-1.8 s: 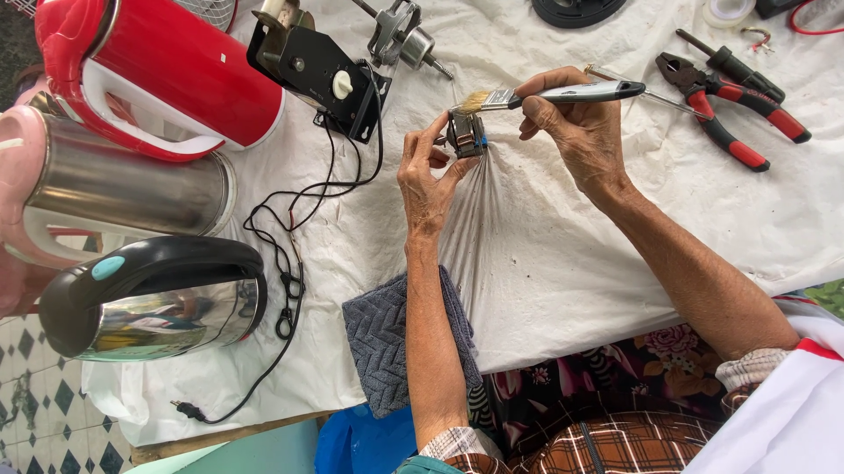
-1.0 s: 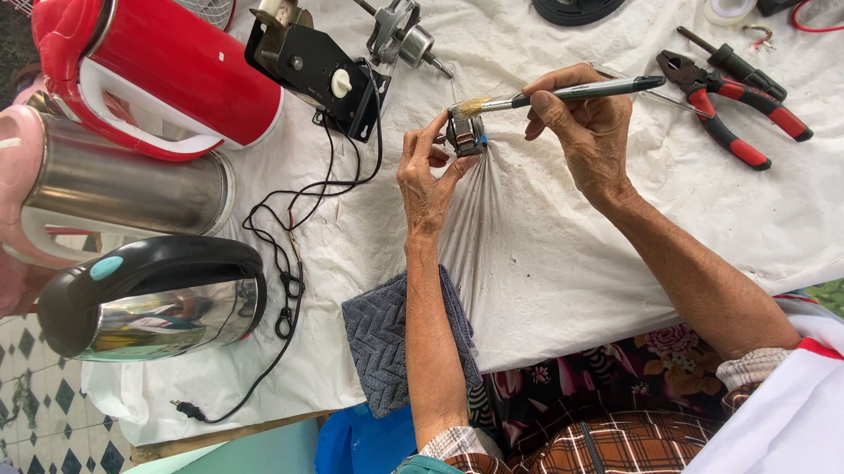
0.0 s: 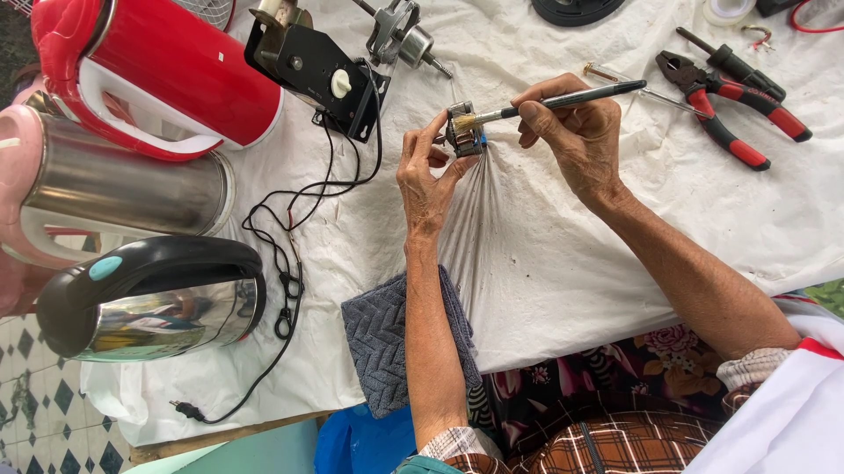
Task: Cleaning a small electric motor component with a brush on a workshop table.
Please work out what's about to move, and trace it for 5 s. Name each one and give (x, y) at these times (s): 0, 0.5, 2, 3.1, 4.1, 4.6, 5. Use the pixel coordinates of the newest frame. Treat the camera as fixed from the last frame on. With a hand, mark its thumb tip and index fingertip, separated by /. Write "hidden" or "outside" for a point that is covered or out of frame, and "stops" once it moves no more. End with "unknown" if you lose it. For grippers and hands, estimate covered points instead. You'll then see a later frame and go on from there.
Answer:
black-handled paintbrush: (549, 104) (549, 103) (549, 104) (549, 96) (436, 100) (423, 81) (488, 43)
small metal motor with blue part: (464, 130) (464, 130) (464, 130) (465, 128) (450, 145) (454, 145) (462, 129)
left hand: (476, 152)/(445, 112) (476, 152)/(444, 111) (477, 153)/(445, 112) (477, 152)/(427, 105) (475, 154)/(389, 102) (477, 152)/(392, 103) (479, 153)/(440, 115)
right hand: (523, 105)/(519, 105) (523, 106)/(519, 105) (523, 105)/(519, 104) (534, 96)/(520, 94) (423, 104)/(436, 108) (417, 87)/(433, 89) (473, 55)/(477, 60)

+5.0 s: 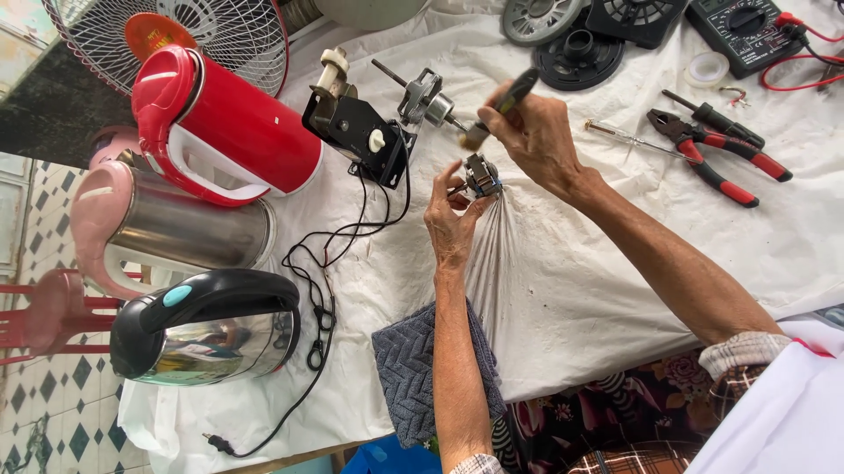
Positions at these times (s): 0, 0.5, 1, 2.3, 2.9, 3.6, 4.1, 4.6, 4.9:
black-handled paintbrush: (500, 108) (535, 136) (552, 135) (560, 154) (548, 158) (529, 139) (550, 150) (566, 135) (554, 144)
right hand: (488, 118)/(491, 121) (525, 126)/(527, 137) (535, 130)/(538, 140) (546, 138)/(538, 147) (528, 144)/(533, 155) (517, 136)/(524, 146) (534, 137)/(537, 152) stops

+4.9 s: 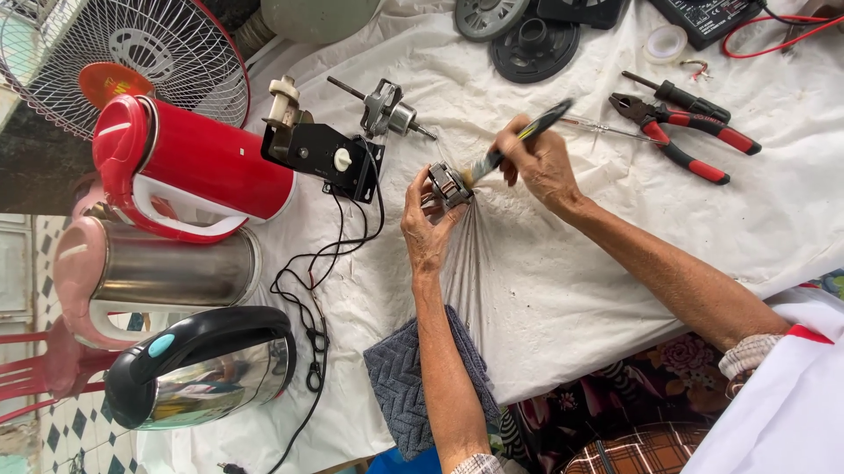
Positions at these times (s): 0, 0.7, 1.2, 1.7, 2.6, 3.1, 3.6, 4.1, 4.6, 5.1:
black-handled paintbrush: (512, 145) (510, 145) (500, 161) (497, 162) (519, 129) (512, 139) (510, 148) (506, 153) (508, 150) (495, 160)
right hand: (493, 135)/(495, 151) (488, 139)/(494, 154) (486, 151)/(495, 162) (486, 151)/(494, 160) (500, 119)/(496, 134) (488, 133)/(486, 147) (485, 142)/(489, 154) (482, 149)/(484, 156) (484, 143)/(486, 155) (476, 158)/(478, 162)

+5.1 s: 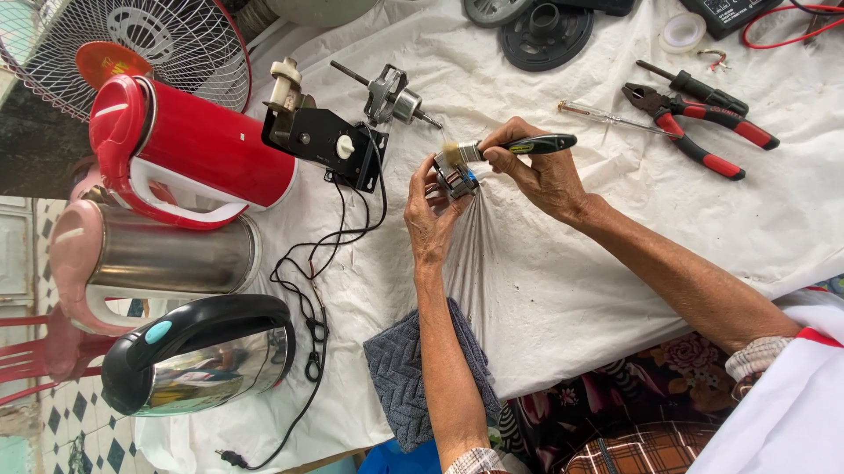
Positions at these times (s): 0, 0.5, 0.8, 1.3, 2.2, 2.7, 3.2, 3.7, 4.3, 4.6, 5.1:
black-handled paintbrush: (506, 149) (513, 145) (520, 138) (507, 128) (484, 144) (481, 161) (481, 152) (496, 131) (463, 185) (451, 200) (451, 200)
right hand: (487, 146)/(489, 151) (490, 138)/(494, 146) (494, 132)/(494, 138) (481, 137)/(484, 124) (479, 147)/(477, 131) (473, 156)/(470, 150) (469, 153)/(466, 151) (475, 142)/(476, 134) (447, 194)/(447, 192) (446, 198)/(440, 197) (445, 198)/(438, 199)

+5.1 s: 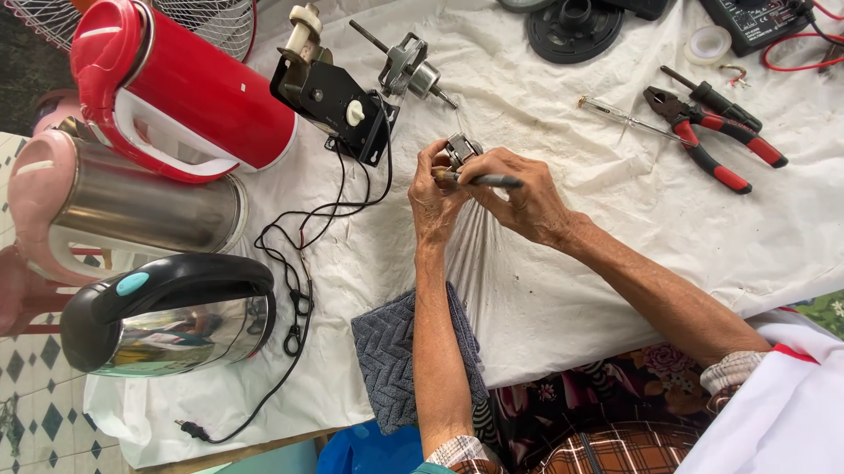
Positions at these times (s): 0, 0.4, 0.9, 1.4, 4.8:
black-handled paintbrush: (475, 179) (478, 172) (478, 176) (474, 179) (501, 142)
right hand: (468, 176)/(462, 176) (472, 175)/(466, 174) (472, 176)/(466, 176) (468, 182)/(459, 184) (500, 152)/(499, 149)

